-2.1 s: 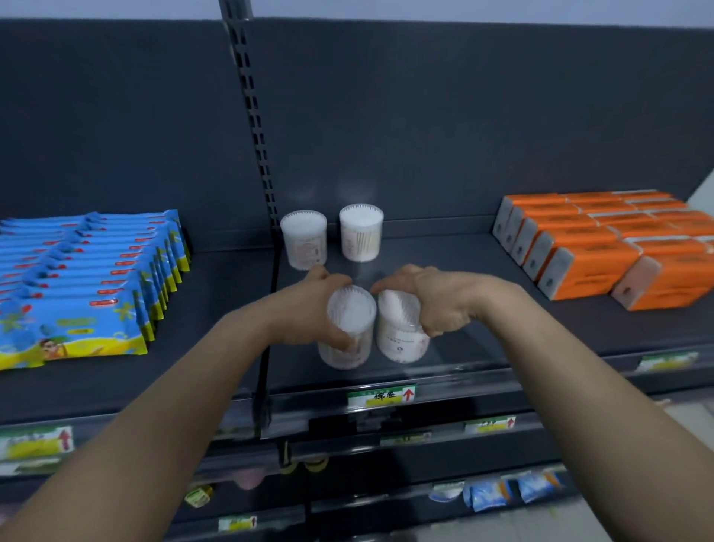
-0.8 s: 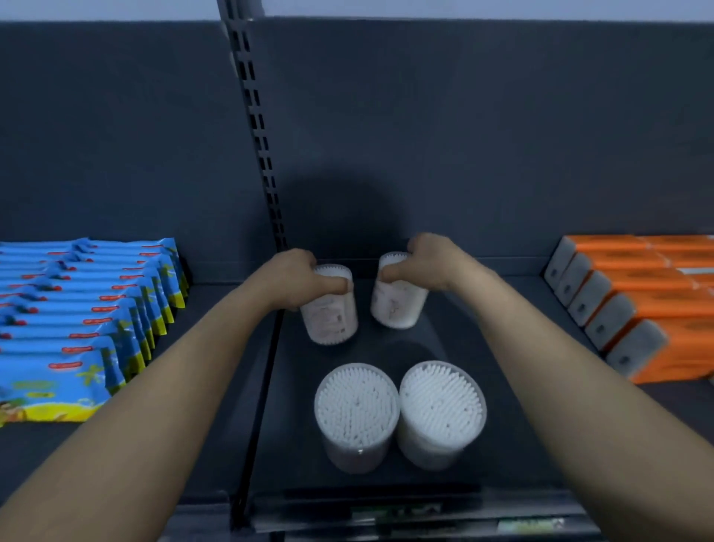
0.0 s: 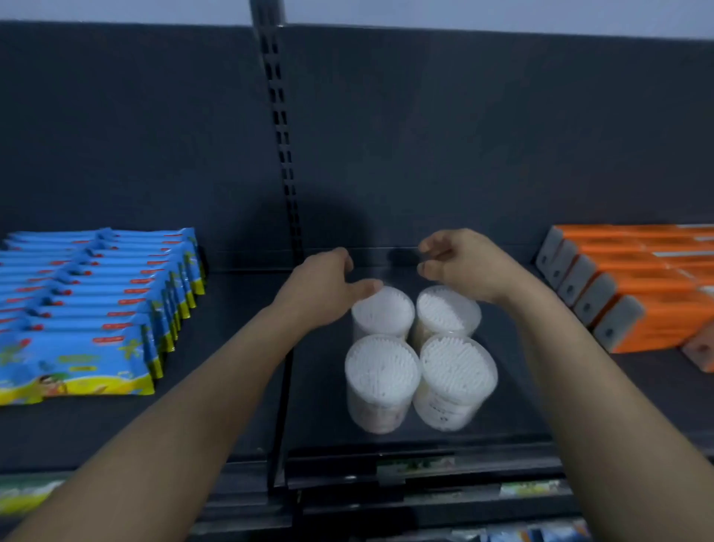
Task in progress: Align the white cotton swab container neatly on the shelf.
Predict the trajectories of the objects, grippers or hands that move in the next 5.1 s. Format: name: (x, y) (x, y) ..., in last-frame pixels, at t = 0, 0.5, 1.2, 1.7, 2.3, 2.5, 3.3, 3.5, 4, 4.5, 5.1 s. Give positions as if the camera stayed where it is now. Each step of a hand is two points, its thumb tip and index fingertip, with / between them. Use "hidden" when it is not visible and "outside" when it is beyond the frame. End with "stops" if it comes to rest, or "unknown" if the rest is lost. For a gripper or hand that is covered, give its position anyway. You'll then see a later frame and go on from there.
white cotton swab container: hidden outside outside outside outside outside (4, 292) (150, 314) (347, 229) (383, 250) (384, 265)
white cotton swab container: hidden outside outside outside outside outside (71, 335) (279, 338) (444, 243) (441, 247) (427, 266)
left hand: (382, 277)/(353, 264) (91, 298)/(79, 279) outside outside outside outside (12, 262)/(44, 230) (148, 313)/(196, 245) (371, 197)/(356, 193) (409, 240)/(381, 223) (407, 271)/(377, 241)
right hand: (418, 266)/(417, 247) (186, 271)/(194, 242) outside outside outside outside (38, 301)/(72, 277) (260, 320)/(285, 257) (437, 245)/(458, 179) (432, 249)/(437, 203) (416, 278)/(399, 248)

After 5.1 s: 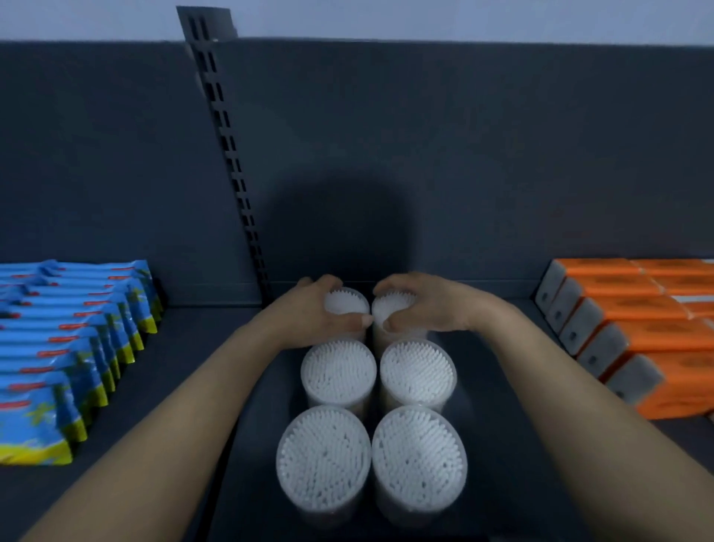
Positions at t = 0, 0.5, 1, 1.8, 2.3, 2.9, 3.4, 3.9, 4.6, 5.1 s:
orange tissue pack: outside outside outside outside outside outside outside outside (661, 418) outside
orange tissue pack: outside outside outside outside outside outside outside (44, 411) outside outside
left hand: (373, 319)/(346, 278) (172, 287)/(168, 262) outside outside outside outside outside outside (697, 438)/(661, 367) outside
right hand: (383, 326)/(369, 288) (238, 275)/(252, 239) outside outside outside outside outside outside/(25, 328) outside outside

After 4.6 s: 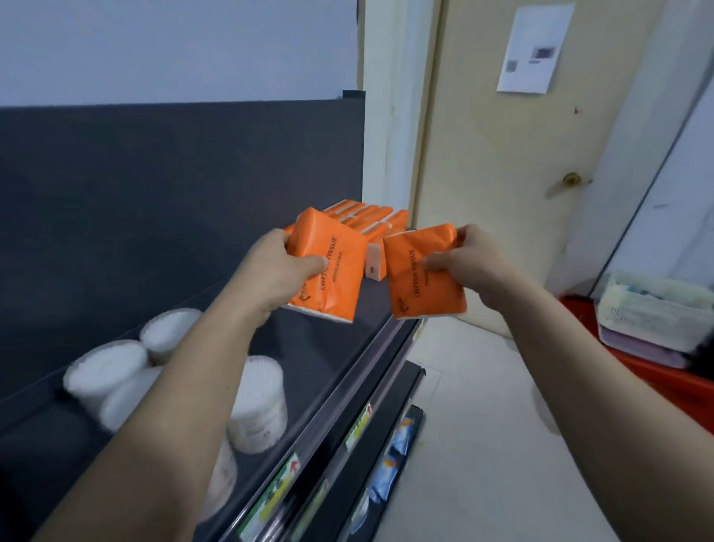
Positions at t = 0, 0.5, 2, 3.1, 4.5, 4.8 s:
orange tissue pack: (327, 266) (369, 261) (368, 266) hidden hidden hidden
orange tissue pack: (424, 272) (431, 238) (408, 227) hidden hidden hidden
left hand: (329, 255)/(310, 242) (375, 248)/(362, 246) (376, 269)/(337, 250) (332, 379)/(303, 374) unknown
right hand: (417, 262)/(441, 238) (424, 222)/(427, 212) (409, 220)/(393, 215) (327, 292)/(295, 278) unknown

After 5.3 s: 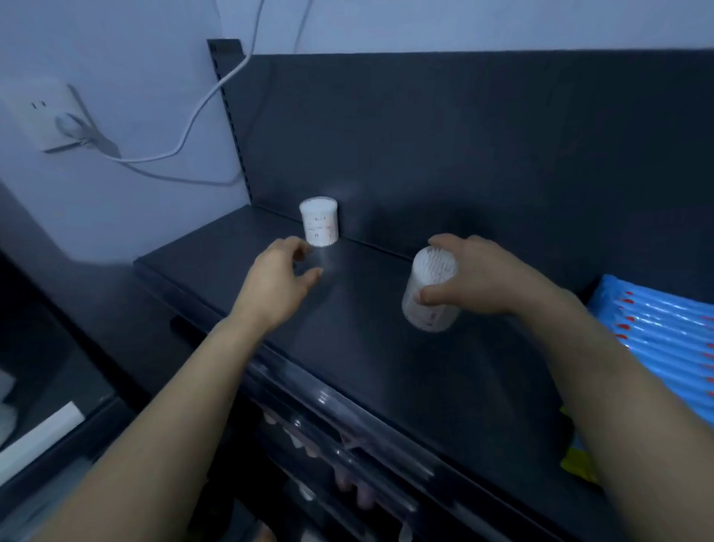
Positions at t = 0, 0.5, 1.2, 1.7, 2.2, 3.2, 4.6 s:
white cotton swab container: (432, 289) (421, 233) (611, 276) hidden hidden hidden hidden
white cotton swab container: (319, 220) (322, 220) (456, 227) hidden hidden hidden hidden
left hand: (320, 265)/(311, 247) (335, 220)/(316, 191) (480, 205)/(444, 200) unknown
right hand: (416, 293)/(425, 233) (402, 223)/(431, 183) (592, 265)/(659, 195) unknown

